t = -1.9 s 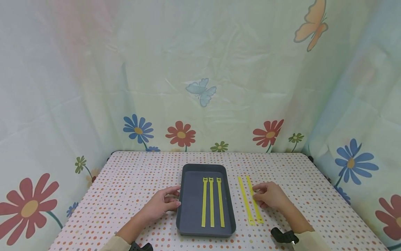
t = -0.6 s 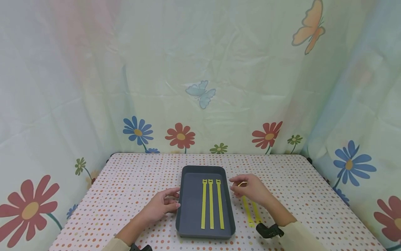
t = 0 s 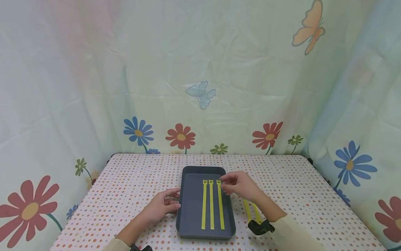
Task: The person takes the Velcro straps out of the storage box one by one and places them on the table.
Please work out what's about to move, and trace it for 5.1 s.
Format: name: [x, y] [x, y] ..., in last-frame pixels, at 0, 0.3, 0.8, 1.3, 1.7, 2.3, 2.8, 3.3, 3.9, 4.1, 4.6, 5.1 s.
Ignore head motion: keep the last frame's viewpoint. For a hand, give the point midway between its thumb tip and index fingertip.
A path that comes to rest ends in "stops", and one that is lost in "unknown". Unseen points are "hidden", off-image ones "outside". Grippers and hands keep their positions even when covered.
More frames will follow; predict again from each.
yellow Velcro strap: [204, 204] [204, 204] [204, 204] [204, 204] [204, 204] [204, 204] [204, 204] [199, 202] [197, 200] stops
right hand: [229, 184] [224, 185] [219, 186] [215, 188] [214, 194] [212, 198] [211, 199] [207, 199] [205, 200] stops

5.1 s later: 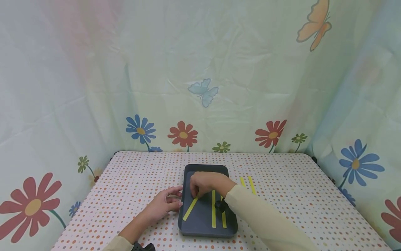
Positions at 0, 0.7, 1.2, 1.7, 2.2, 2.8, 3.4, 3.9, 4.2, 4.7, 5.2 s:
yellow Velcro strap: [197, 198] [199, 197] [202, 197] [205, 196] [207, 196] [207, 194] [208, 190] [213, 189] [217, 189] [226, 190] [236, 191]
right hand: [205, 198] [207, 198] [210, 197] [213, 197] [214, 195] [212, 189] [215, 183] [220, 182] [225, 182] [235, 183] [245, 184]

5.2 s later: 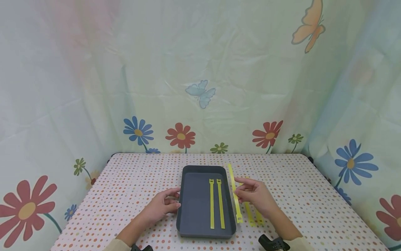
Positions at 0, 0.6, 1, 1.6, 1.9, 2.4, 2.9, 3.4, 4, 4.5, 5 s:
yellow Velcro strap: [234, 192] [245, 193] [250, 193] [259, 195] [263, 197] stops
right hand: [243, 185] [254, 187] [259, 187] [267, 190] [271, 191] [272, 192] [271, 194] [271, 194] [270, 191] [261, 188] [248, 186]

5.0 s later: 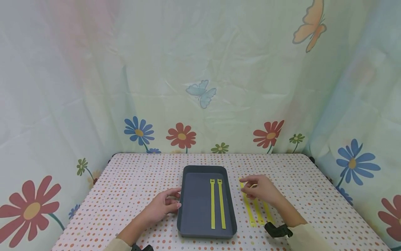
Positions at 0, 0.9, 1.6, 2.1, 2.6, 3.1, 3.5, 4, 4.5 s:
yellow Velcro strap: [212, 204] [212, 204] [212, 204] [212, 204] [212, 204] [212, 203] [210, 201] [207, 200] [202, 198]
right hand: [249, 186] [231, 185] [221, 189] [221, 195] [220, 198] [219, 198] [219, 199] [216, 198] [210, 198]

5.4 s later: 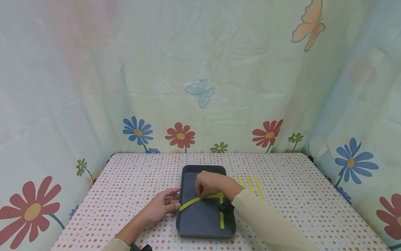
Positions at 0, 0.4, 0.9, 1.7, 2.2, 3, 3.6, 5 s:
yellow Velcro strap: [201, 197] [203, 199] [204, 199] [206, 199] [205, 199] [208, 194] [219, 192] [254, 193]
right hand: [209, 199] [211, 199] [212, 199] [214, 198] [212, 195] [216, 188] [226, 184] [262, 186]

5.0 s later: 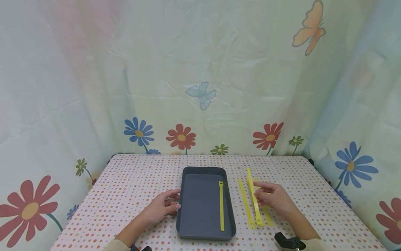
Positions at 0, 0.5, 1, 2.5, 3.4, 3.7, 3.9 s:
yellow Velcro strap: [254, 195] [262, 197] [270, 199] [273, 201] stops
right hand: [262, 188] [271, 190] [278, 191] [282, 196] [280, 193] [272, 191] [266, 191]

